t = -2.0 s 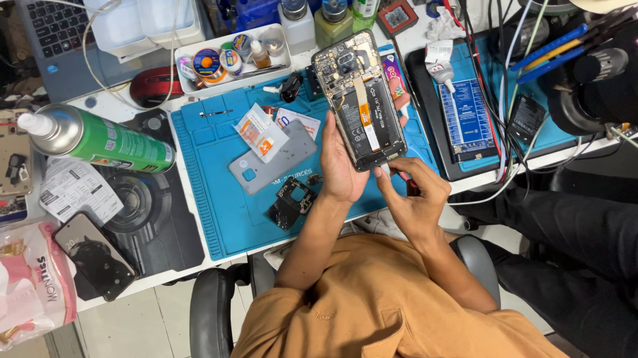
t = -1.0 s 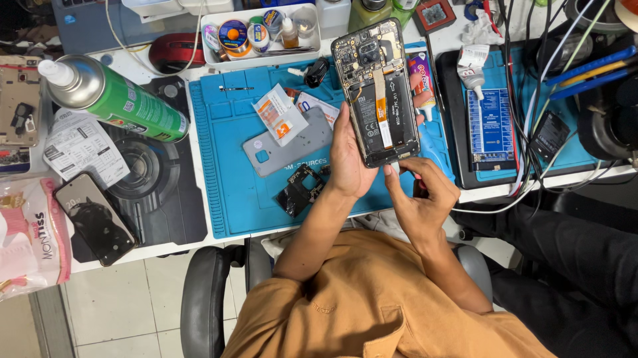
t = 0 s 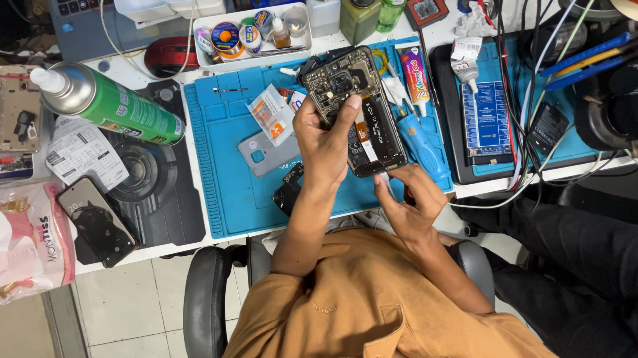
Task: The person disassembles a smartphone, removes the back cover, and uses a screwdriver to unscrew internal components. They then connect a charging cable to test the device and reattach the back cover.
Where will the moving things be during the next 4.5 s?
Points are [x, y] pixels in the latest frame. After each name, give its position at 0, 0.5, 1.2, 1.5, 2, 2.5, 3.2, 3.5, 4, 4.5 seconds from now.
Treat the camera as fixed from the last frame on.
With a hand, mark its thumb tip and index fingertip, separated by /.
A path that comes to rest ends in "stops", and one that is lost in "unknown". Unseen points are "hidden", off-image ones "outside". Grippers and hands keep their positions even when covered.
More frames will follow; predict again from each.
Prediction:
opened smartphone with exposed battery: [355, 112] [353, 117] [358, 121] [355, 117] [355, 118] [365, 108] [390, 115] [391, 104] [386, 118] [344, 116]
white charging cable: [385, 179] [484, 210] [480, 215] [477, 214] [482, 213] [488, 216] [499, 218] [491, 215] [500, 224] [398, 183]
red-capped screwdriver: [410, 195] [412, 179] [410, 178] [407, 174] [410, 176] [414, 177] [419, 178] [409, 192] [419, 183] [422, 197]
left hand: [354, 99]/[348, 89] [361, 104]/[356, 88] [367, 105]/[362, 87] [363, 100]/[357, 84] [360, 100]/[352, 86] [356, 104]/[353, 74] [386, 138]/[382, 87] [406, 138]/[365, 77] [418, 152]/[375, 87] [322, 131]/[352, 67]
right hand: [377, 174]/[386, 168] [378, 173]/[389, 154] [378, 165]/[381, 155] [378, 168]/[382, 148] [380, 165]/[382, 145] [387, 161]/[391, 136] [409, 163]/[393, 137] [437, 178]/[396, 161] [409, 193]/[395, 138] [388, 177]/[396, 167]

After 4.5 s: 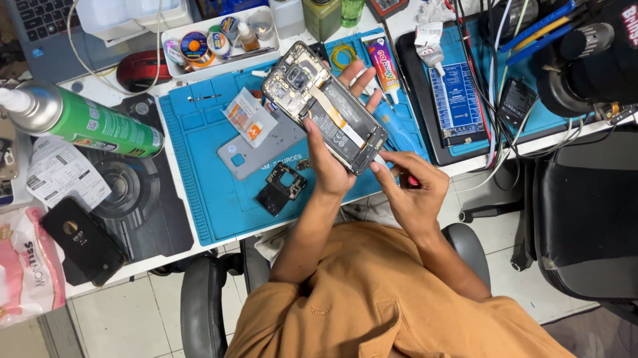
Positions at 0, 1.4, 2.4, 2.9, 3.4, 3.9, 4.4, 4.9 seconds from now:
opened smartphone with exposed battery: [325, 107] [238, 173] [274, 164] [258, 156] [265, 156] [259, 165] [264, 161] [273, 161]
black motherboard cover plate: [281, 188] [287, 169] [255, 134] [252, 138] [242, 161] [232, 160] [212, 166] [223, 179]
white charging cable: [380, 161] [388, 195] stops
red-capped screwdriver: [410, 181] [325, 165] [333, 147] [330, 163] [343, 140] [352, 172] [335, 159] hidden
left hand: [304, 122]/[328, 61] [209, 170]/[224, 156] [268, 170]/[248, 155] [285, 168]/[275, 157] [277, 164]/[271, 158] [292, 184]/[286, 162] [285, 171]/[280, 161] [293, 174]/[286, 161]
right hand: [375, 165]/[382, 154] [325, 179]/[303, 155] [307, 141]/[311, 136] [294, 157]/[296, 124] [300, 152]/[298, 125] [314, 171]/[306, 170] [297, 160]/[278, 162] [311, 148]/[277, 153]

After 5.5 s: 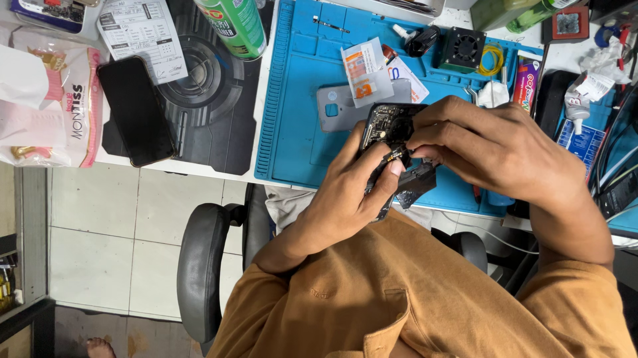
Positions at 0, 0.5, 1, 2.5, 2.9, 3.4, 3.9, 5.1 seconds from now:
opened smartphone with exposed battery: [384, 139] [386, 139] [384, 140] [395, 144] [395, 144] [393, 148] [394, 145] [402, 151]
black motherboard cover plate: [409, 171] [408, 173] [413, 147] [411, 116] [406, 121] [398, 122] [396, 106] [411, 119]
red-capped screwdriver: hidden hidden hidden [463, 158] [456, 160] [453, 167] [463, 165] hidden
left hand: [400, 168]/[397, 147] [400, 169]/[399, 146] [394, 159]/[395, 150] [378, 131]/[370, 95] [381, 138]/[374, 100] [372, 134]/[371, 102] [366, 118]/[361, 80] [392, 135]/[380, 92]
right hand: [420, 155]/[419, 137] [416, 153]/[419, 136] [411, 179]/[409, 161] [424, 121]/[440, 119] [420, 135]/[430, 131] [409, 139]/[425, 134] [400, 141]/[428, 112] [402, 146]/[418, 132]

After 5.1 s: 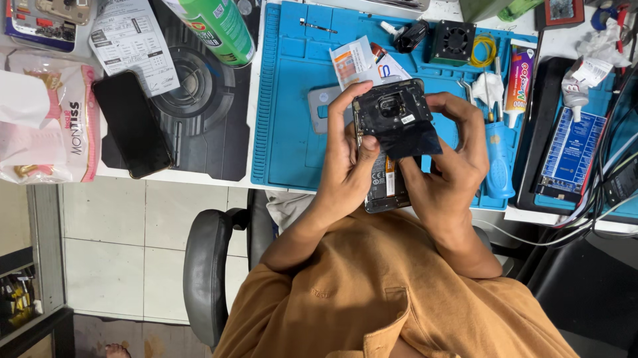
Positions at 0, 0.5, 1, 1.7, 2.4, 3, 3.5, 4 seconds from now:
opened smartphone with exposed battery: [389, 149] [398, 153] [402, 152] [401, 152] [399, 155] [400, 159] [399, 169] [403, 175]
black motherboard cover plate: [397, 116] [406, 130] [404, 131] [403, 132] [401, 135] [402, 142] [402, 158] [404, 168]
left hand: [377, 134]/[363, 90] [393, 153]/[378, 100] [385, 145]/[377, 93] [384, 140]/[378, 93] [380, 139]/[380, 98] [376, 137]/[384, 126] [377, 139]/[389, 141] [385, 152]/[393, 148]
right hand: [391, 143]/[404, 129] [426, 120]/[447, 99] [428, 118]/[440, 128] [432, 119]/[440, 133] [429, 121]/[439, 134] [430, 127]/[442, 124] [427, 141]/[432, 135] [418, 153]/[424, 141]

